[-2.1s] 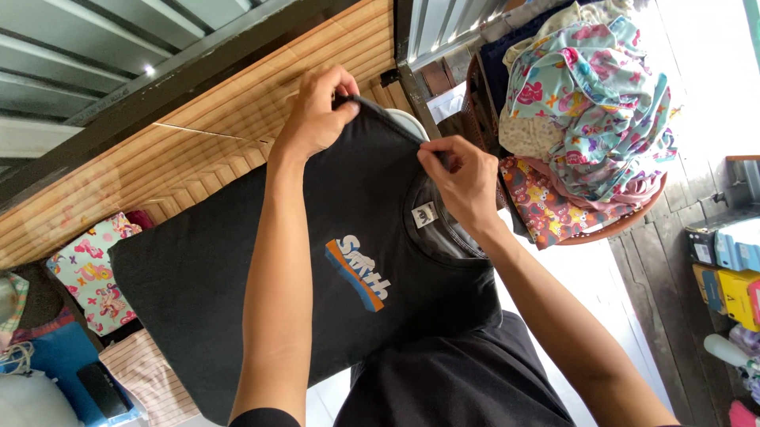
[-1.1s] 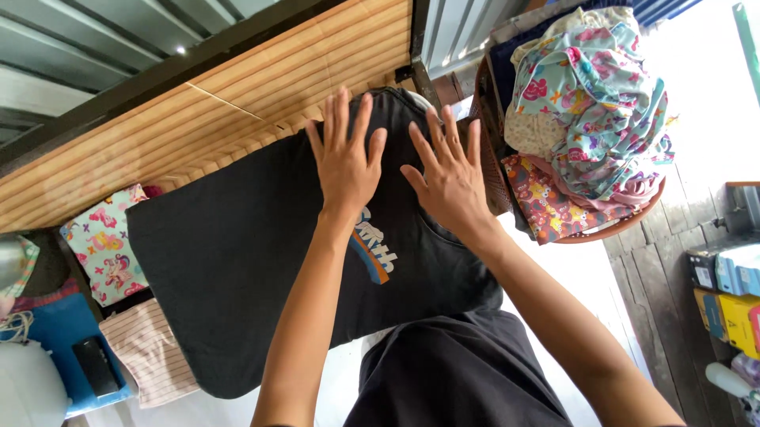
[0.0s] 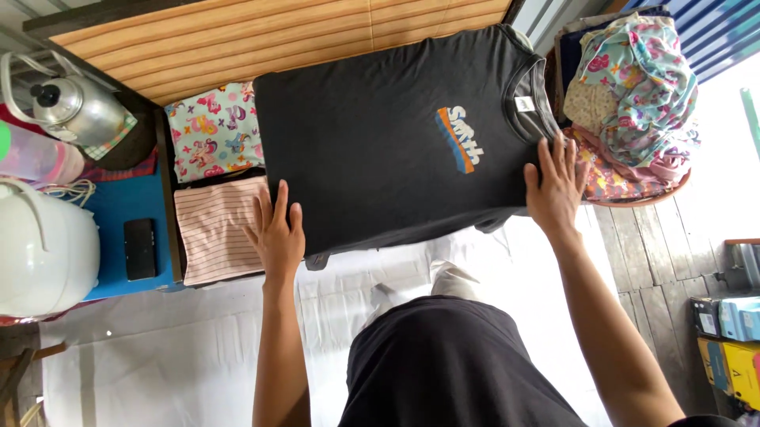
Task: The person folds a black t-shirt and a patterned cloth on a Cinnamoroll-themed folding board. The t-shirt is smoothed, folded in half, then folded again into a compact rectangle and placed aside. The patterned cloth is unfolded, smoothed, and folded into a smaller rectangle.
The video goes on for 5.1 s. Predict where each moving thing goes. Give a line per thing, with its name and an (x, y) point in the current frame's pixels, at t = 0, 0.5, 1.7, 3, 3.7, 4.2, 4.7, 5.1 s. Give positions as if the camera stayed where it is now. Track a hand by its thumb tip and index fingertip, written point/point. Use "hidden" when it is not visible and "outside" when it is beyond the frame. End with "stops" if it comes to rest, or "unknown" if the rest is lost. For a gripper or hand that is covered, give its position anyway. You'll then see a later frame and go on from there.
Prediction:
black t-shirt with Smith logo: (398, 145) (408, 153) (385, 170) (399, 135) (403, 127) (401, 127) (406, 124) (399, 124)
left hand: (298, 206)/(284, 183) (294, 252)/(304, 247) (228, 260)/(207, 218) (263, 213)/(262, 219) (290, 202)/(287, 193) (328, 164)/(327, 157) (336, 150)/(334, 147) (326, 139)/(324, 133)
right hand: (525, 165)/(540, 138) (560, 199)/(549, 203) (604, 180)/(608, 149) (559, 144)/(564, 138) (495, 161)/(485, 157) (463, 123)/(462, 117) (423, 144)/(422, 142) (401, 183)/(389, 149)

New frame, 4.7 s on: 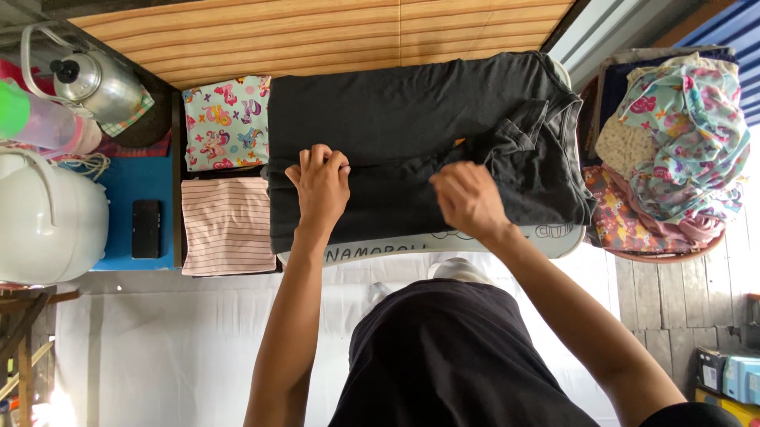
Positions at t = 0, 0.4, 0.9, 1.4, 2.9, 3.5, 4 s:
black t-shirt with Smith logo: (422, 152) (414, 151) (414, 151) (414, 151) (402, 154) (411, 157) (419, 154)
left hand: (346, 169)/(344, 168) (337, 161)/(335, 156) (326, 197)/(319, 180) (295, 207)/(285, 191) (264, 159)/(263, 162) (282, 166)/(278, 155) (327, 156)/(323, 158)
right hand: (436, 180)/(435, 177) (408, 215)/(400, 179) (412, 216)/(403, 182) (381, 212)/(371, 209) (275, 238)/(256, 216) (355, 173)/(344, 169) (406, 164)/(403, 159)

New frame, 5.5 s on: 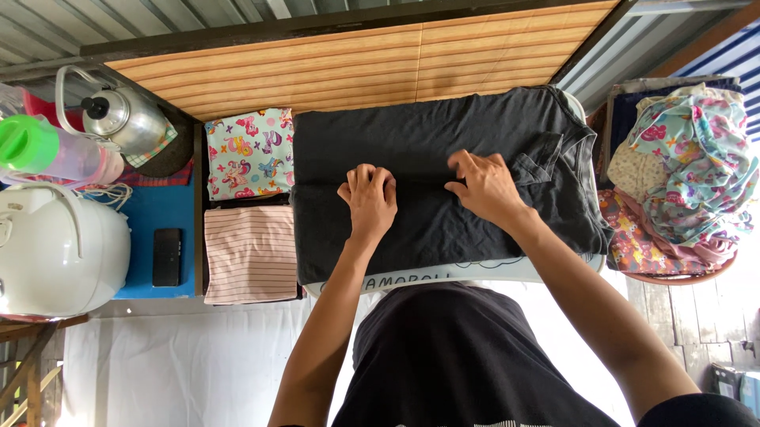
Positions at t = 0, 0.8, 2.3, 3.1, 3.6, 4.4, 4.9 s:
black t-shirt with Smith logo: (439, 184) (442, 185) (460, 185) (478, 182) (442, 195) (436, 195) (444, 196)
left hand: (391, 184)/(389, 185) (413, 187)/(409, 187) (513, 165)/(518, 149) (532, 192)/(530, 164) (488, 223)/(486, 213) (468, 246)/(473, 201) (464, 198)/(451, 203)
right hand: (450, 184)/(454, 174) (465, 191)/(473, 180) (576, 155)/(563, 133) (541, 223)/(543, 189) (581, 246)/(591, 236) (597, 248)/(600, 238) (507, 208)/(500, 210)

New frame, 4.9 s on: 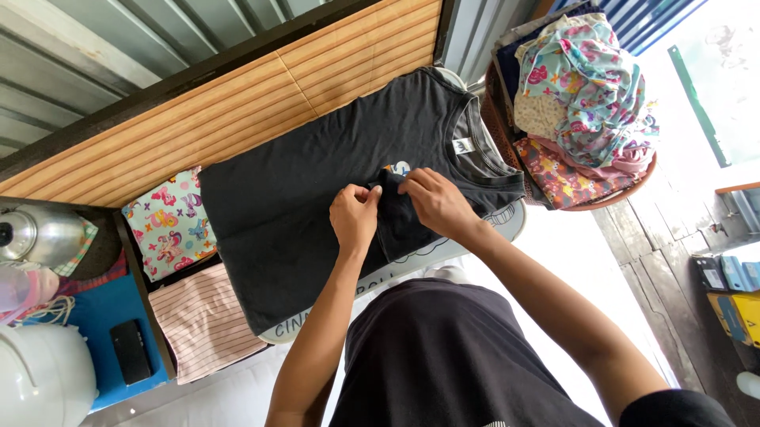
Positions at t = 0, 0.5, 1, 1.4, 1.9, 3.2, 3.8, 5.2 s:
left hand: (379, 190)/(369, 199) (368, 196)/(370, 181) (373, 197)/(375, 188) (361, 186)/(375, 178) (372, 181)/(376, 172) (305, 192)/(283, 174) (298, 250)/(272, 230) (278, 140)/(278, 130)
right hand: (410, 189)/(404, 192) (387, 200)/(389, 164) (386, 217)/(386, 198) (387, 220)/(375, 188) (395, 222)/(385, 194) (415, 156)/(420, 118) (430, 194)/(433, 152) (410, 60)/(433, 77)

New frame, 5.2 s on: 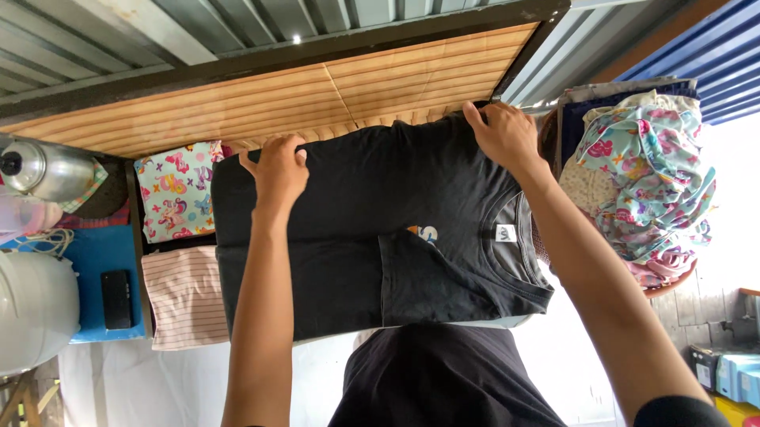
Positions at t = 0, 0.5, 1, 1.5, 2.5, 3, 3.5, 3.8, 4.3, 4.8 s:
black t-shirt with Smith logo: (378, 228) (369, 218) (375, 232) (353, 257) (366, 279) (364, 278) (368, 288) (370, 286) (372, 279) (389, 287)
left hand: (302, 155)/(305, 144) (290, 157)/(287, 139) (220, 185)/(217, 177) (188, 227)/(188, 218) (212, 271)/(213, 266) (214, 284)/(213, 278) (215, 306)/(215, 301) (221, 313)/(220, 312) (335, 297)/(346, 291) (444, 293)/(440, 302)
right hand: (463, 109)/(483, 127) (470, 93)/(474, 86) (474, 120)/(464, 103) (485, 152)/(478, 135) (504, 237)/(509, 217) (515, 239)/(521, 214) (538, 244)/(543, 224) (539, 252)/(545, 208) (521, 272)/(513, 216) (534, 274)/(511, 230)

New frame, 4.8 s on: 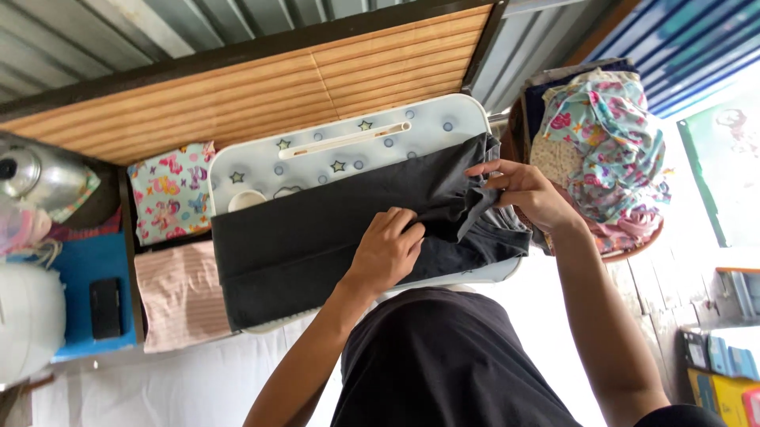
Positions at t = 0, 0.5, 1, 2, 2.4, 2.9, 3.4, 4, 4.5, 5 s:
black t-shirt with Smith logo: (368, 232) (384, 229) (387, 228) (377, 229) (376, 225) (383, 231) (389, 231) (386, 231) (392, 231) (384, 230)
left hand: (420, 234)/(416, 241) (470, 231)/(469, 229) (490, 267)/(487, 276) (428, 275)/(424, 264) (418, 257)/(422, 251) (411, 267)/(415, 242) (411, 252)/(417, 246) (400, 257)/(406, 256) (468, 262)/(452, 230) (475, 265)/(473, 259)
right hand: (499, 210)/(474, 170) (496, 203)/(464, 185) (500, 149)/(488, 160) (488, 278)/(471, 265) (474, 264)/(471, 261) (489, 221)/(490, 216) (484, 205)/(466, 214) (503, 230)/(494, 229) (485, 237)/(466, 233) (482, 177)/(473, 183)

